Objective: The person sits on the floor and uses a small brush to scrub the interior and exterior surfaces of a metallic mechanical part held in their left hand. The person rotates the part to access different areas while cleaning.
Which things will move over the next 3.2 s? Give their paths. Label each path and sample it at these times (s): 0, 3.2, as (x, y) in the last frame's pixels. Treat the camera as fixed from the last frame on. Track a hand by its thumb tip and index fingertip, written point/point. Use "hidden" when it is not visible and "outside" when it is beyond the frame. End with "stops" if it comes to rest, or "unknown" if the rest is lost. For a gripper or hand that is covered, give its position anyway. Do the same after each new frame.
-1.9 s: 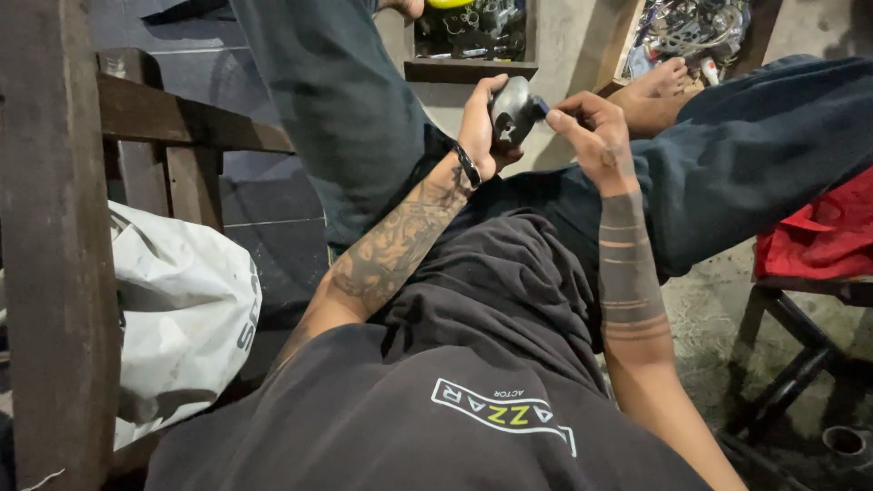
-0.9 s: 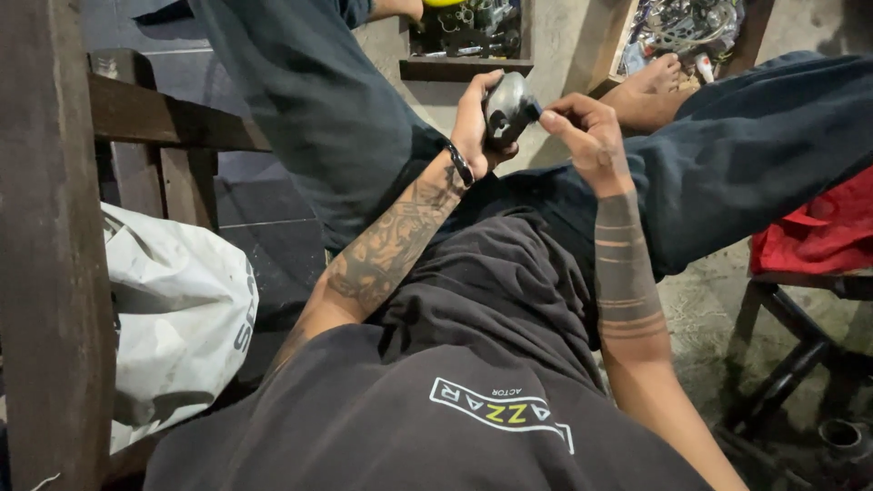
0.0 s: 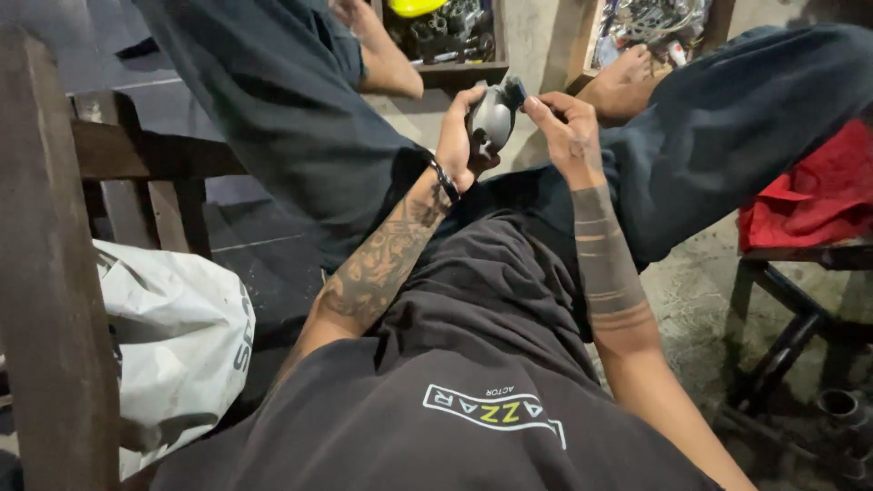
rounded gray metal part: (491, 120) (490, 26)
left hand: (477, 89)/(490, 111) outside
right hand: (528, 98)/(524, 113) (565, 11)/(568, 6)

